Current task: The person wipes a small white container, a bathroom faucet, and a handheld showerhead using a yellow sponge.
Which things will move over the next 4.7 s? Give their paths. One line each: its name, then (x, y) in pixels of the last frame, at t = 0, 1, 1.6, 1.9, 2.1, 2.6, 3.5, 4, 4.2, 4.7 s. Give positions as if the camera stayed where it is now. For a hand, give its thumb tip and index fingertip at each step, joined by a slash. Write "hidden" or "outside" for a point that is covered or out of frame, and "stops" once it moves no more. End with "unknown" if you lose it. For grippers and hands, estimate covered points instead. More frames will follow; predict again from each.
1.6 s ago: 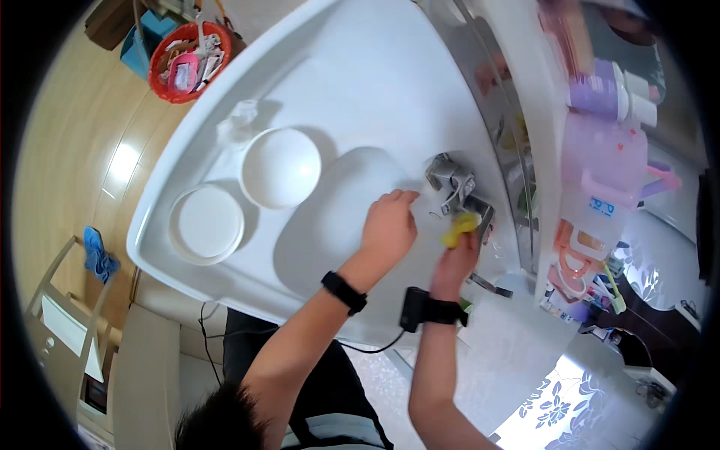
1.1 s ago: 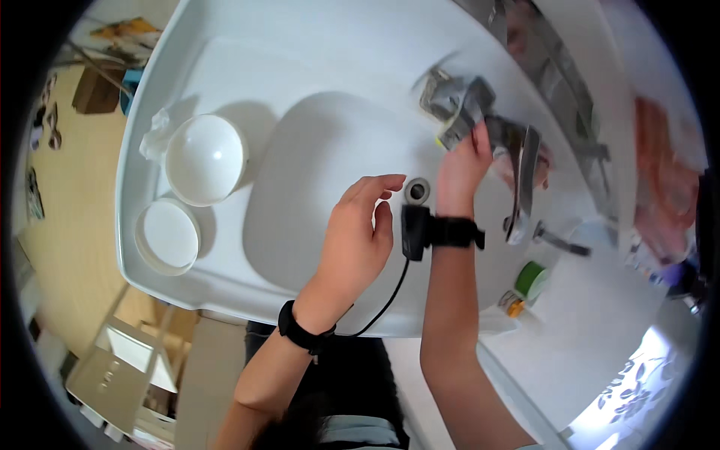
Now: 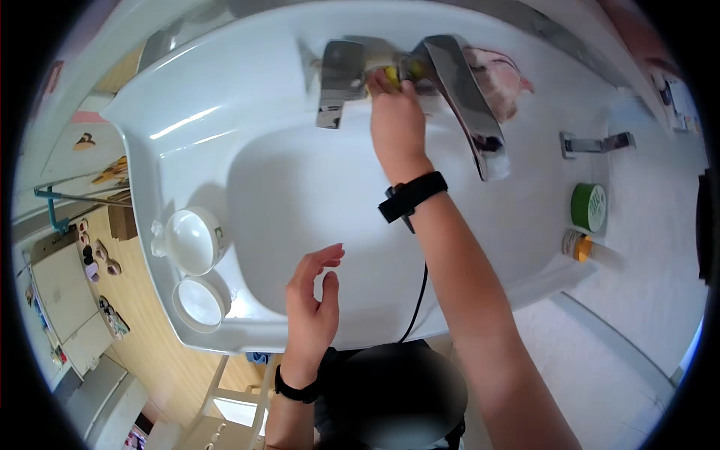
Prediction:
yellow sponge: (393, 74) (527, 220) (549, 181) (520, 204) (504, 213) (477, 262) (511, 237) (542, 180) (543, 118) (494, 69)
crumpled pink cloth: (497, 81) (501, 84) (427, 334) (194, 412) (150, 381) (100, 233) (141, 270) hidden hidden hidden
left hand: (329, 275)/(340, 249) (467, 110)/(463, 115) (375, 348)/(370, 346) (203, 414)/(205, 414) (165, 384)/(169, 384) (113, 241)/(115, 244) (144, 280)/(149, 282) (135, 338)/(120, 325) (166, 375)/(148, 358) (405, 331)/(411, 314)
right hand: (383, 98)/(372, 76) (534, 231)/(534, 209) (555, 181)/(549, 159) (530, 200)/(517, 177) (518, 211)/(502, 185) (489, 265)/(480, 232) (523, 241)/(513, 211) (551, 178)/(546, 156) (547, 119)/(541, 96) (499, 99)/(486, 73)

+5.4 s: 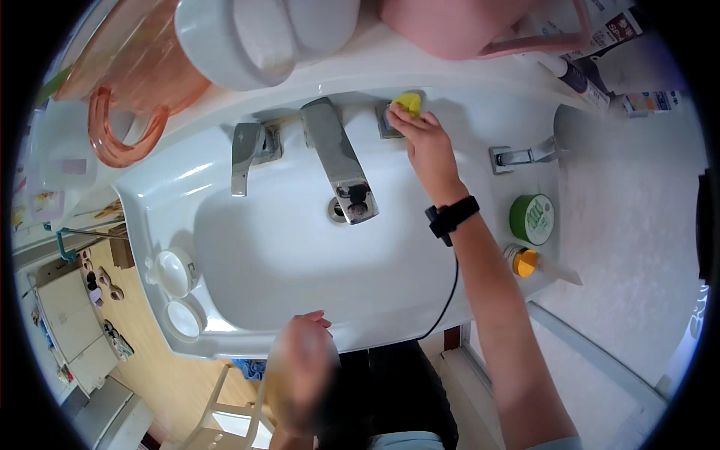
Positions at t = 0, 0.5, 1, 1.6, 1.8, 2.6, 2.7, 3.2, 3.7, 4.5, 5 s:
yellow sponge: (407, 105) (394, 108) (396, 103) (402, 129) (403, 123) (382, 133) (386, 133) (394, 132) (390, 89) (394, 95) (395, 114)
left hand: (319, 335)/(321, 328) (318, 328)/(315, 314) (319, 342)/(319, 318) (322, 328)/(316, 310) (322, 331)/(315, 311) (303, 336)/(293, 316) (301, 338)/(291, 318) (309, 326)/(304, 304) (358, 317)/(370, 299) (351, 353)/(350, 337) (357, 360)/(353, 346)
right hand: (414, 129)/(394, 108) (399, 116)/(400, 110) (404, 97)/(405, 96) (407, 115)/(406, 110) (408, 113)/(406, 105) (388, 126)/(402, 127) (391, 125)/(404, 126) (397, 126)/(409, 122) (391, 118)/(384, 109) (405, 121)/(400, 110) (405, 120)/(392, 100)

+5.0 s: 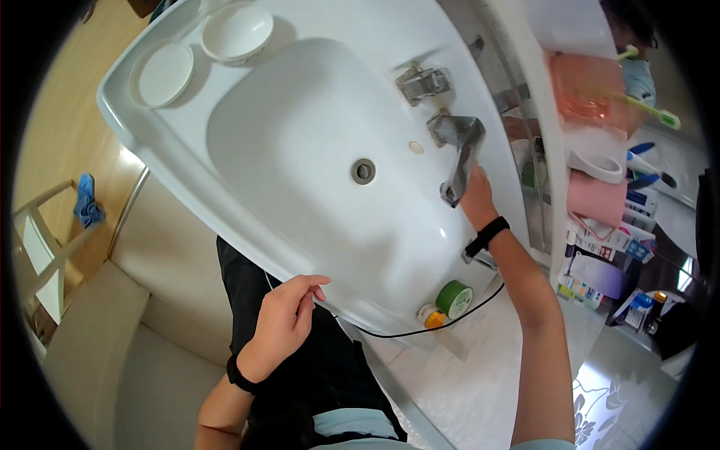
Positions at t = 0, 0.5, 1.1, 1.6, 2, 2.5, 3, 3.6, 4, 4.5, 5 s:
yellow sponge: (473, 173) (465, 182) (448, 138) (456, 150) (450, 144) (461, 152) (459, 150) (464, 160) (460, 150) (446, 144) (454, 142)
left hand: (305, 297)/(325, 280) (302, 292)/(319, 275) (249, 284)/(261, 275) (238, 183)/(273, 165) (340, 149)/(363, 149) (347, 135)/(369, 137) (327, 141)/(353, 142) (313, 149)/(342, 146) (309, 151)/(338, 147) (304, 158)/(332, 152) (300, 162)/(331, 155)
right hand: (460, 179)/(466, 162) (466, 185)/(470, 170) (455, 138)/(454, 139) (457, 142)/(458, 144) (459, 140)/(458, 141) (466, 152)/(466, 143) (465, 151)/(466, 140) (473, 163)/(470, 149) (458, 148)/(461, 142) (460, 142)/(459, 140) (459, 150)/(460, 140)

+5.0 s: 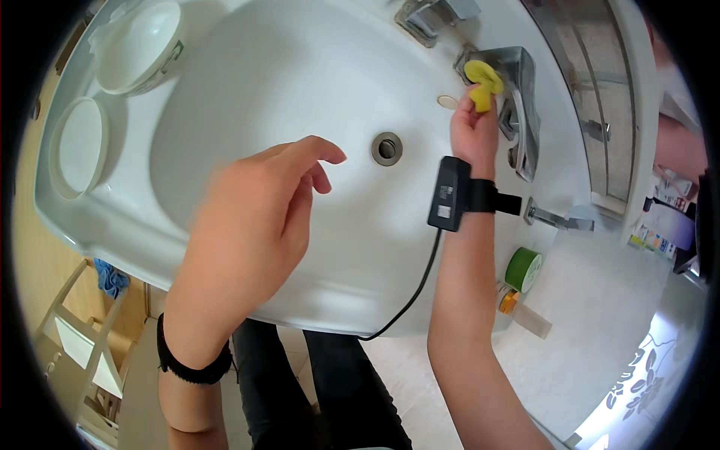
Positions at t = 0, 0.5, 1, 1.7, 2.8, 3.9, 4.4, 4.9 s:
yellow sponge: (483, 83) (504, 107) (518, 114) (519, 148) (496, 111) (459, 124) (455, 140) (506, 168)
left hand: (285, 188)/(330, 159) (266, 197)/(313, 160) (254, 203)/(300, 169) (249, 214)/(298, 179) (271, 217)/(311, 195) (275, 237)/(309, 222) (266, 240)/(299, 222) (259, 245)/(299, 221)
right hand: (493, 92)/(488, 78) (513, 115)/(507, 102) (526, 113)/(516, 91) (537, 148)/(528, 123) (511, 114)/(503, 103) (487, 129)/(475, 104) (474, 132)/(458, 122) (510, 166)/(510, 156)

